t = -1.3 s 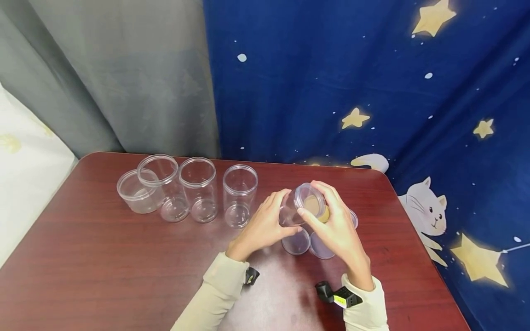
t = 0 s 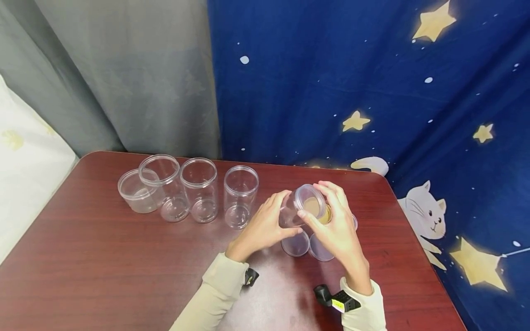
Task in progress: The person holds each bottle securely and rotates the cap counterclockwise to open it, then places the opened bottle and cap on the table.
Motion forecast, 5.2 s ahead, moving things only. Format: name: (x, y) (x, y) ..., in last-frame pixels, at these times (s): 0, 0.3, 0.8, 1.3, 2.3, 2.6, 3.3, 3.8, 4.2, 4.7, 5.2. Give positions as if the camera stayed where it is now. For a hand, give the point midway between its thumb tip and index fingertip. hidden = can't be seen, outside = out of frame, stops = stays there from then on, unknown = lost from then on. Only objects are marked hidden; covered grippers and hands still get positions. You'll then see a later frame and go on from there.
clear plastic jar: (294, 209) (294, 208) (294, 209) (294, 209) (295, 205) (296, 204) (294, 201) (290, 199) (287, 197) stops
clear plastic screw lid: (310, 201) (310, 202) (311, 203) (311, 204) (325, 198) (330, 197) (342, 195) (344, 196) (349, 198) (354, 210) (351, 219)
left hand: (291, 212) (292, 212) (292, 212) (292, 212) (291, 210) (290, 208) (287, 205) (283, 202) (278, 199) stops
right hand: (303, 200) (303, 200) (301, 202) (302, 202) (316, 193) (322, 192) (336, 190) (337, 190) (342, 194) (349, 206) (347, 215)

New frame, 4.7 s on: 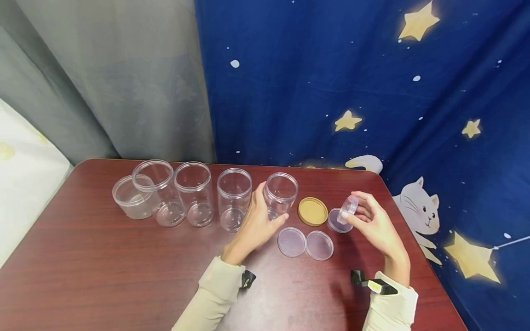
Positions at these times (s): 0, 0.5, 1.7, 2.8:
clear plastic screw lid: (348, 209) (345, 218) (346, 237) (346, 250)
right hand: (343, 204) (341, 214) (343, 236) (343, 253)

